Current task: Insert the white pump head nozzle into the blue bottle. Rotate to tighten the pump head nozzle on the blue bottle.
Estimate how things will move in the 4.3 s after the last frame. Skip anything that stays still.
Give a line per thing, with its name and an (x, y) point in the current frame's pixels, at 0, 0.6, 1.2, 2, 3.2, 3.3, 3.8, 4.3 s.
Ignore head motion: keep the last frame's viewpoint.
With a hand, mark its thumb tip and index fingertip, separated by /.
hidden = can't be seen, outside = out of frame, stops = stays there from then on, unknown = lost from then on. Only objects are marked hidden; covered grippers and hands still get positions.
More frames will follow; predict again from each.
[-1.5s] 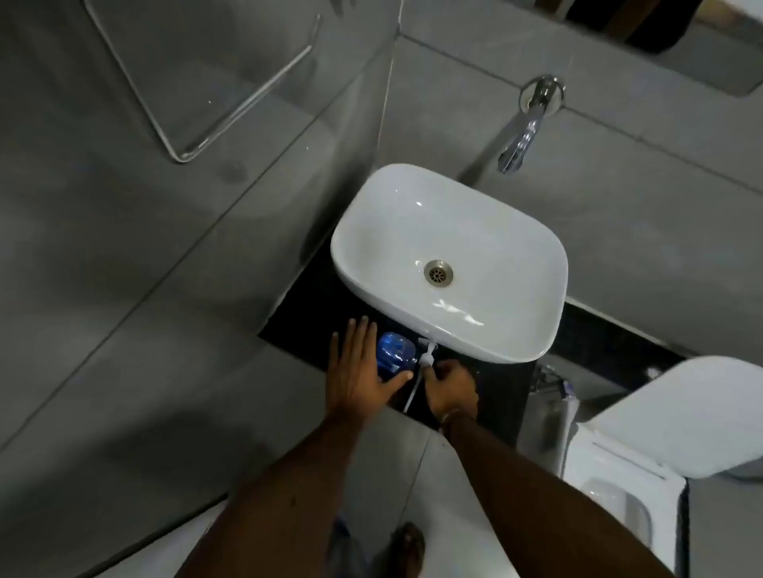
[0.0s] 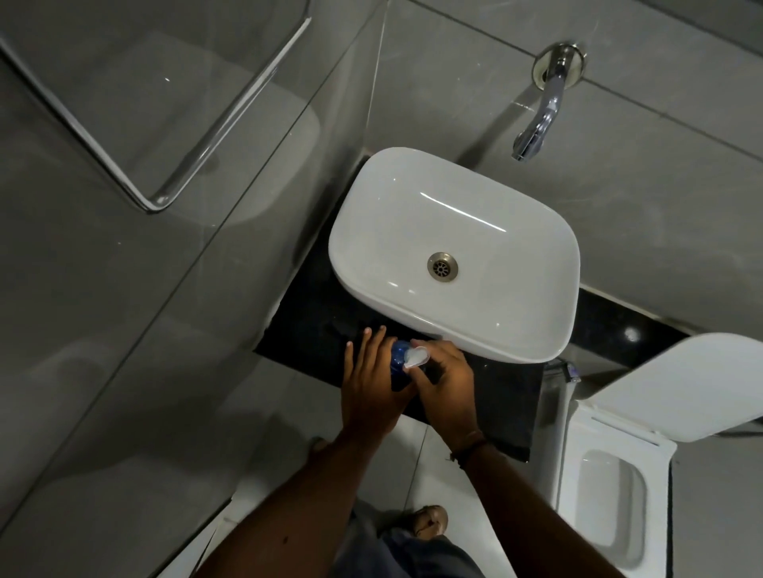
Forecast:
white pump head nozzle: (416, 356) (414, 355) (415, 356) (415, 357) (414, 357) (414, 357) (414, 355) (394, 340)
blue bottle: (402, 359) (401, 359) (403, 360) (401, 358) (403, 360) (402, 360) (405, 362) (387, 348)
left hand: (420, 371)/(390, 343) (420, 372)/(389, 342) (417, 367)/(389, 340) (416, 371)/(388, 340) (415, 373)/(389, 342) (415, 373)/(389, 342) (428, 382)/(392, 344) (406, 365)/(373, 328)
right hand: (409, 363)/(409, 344) (405, 368)/(408, 349) (404, 383)/(420, 337) (397, 371)/(411, 349) (408, 371)/(415, 341) (407, 373)/(415, 341) (443, 363)/(430, 352) (410, 351)/(403, 341)

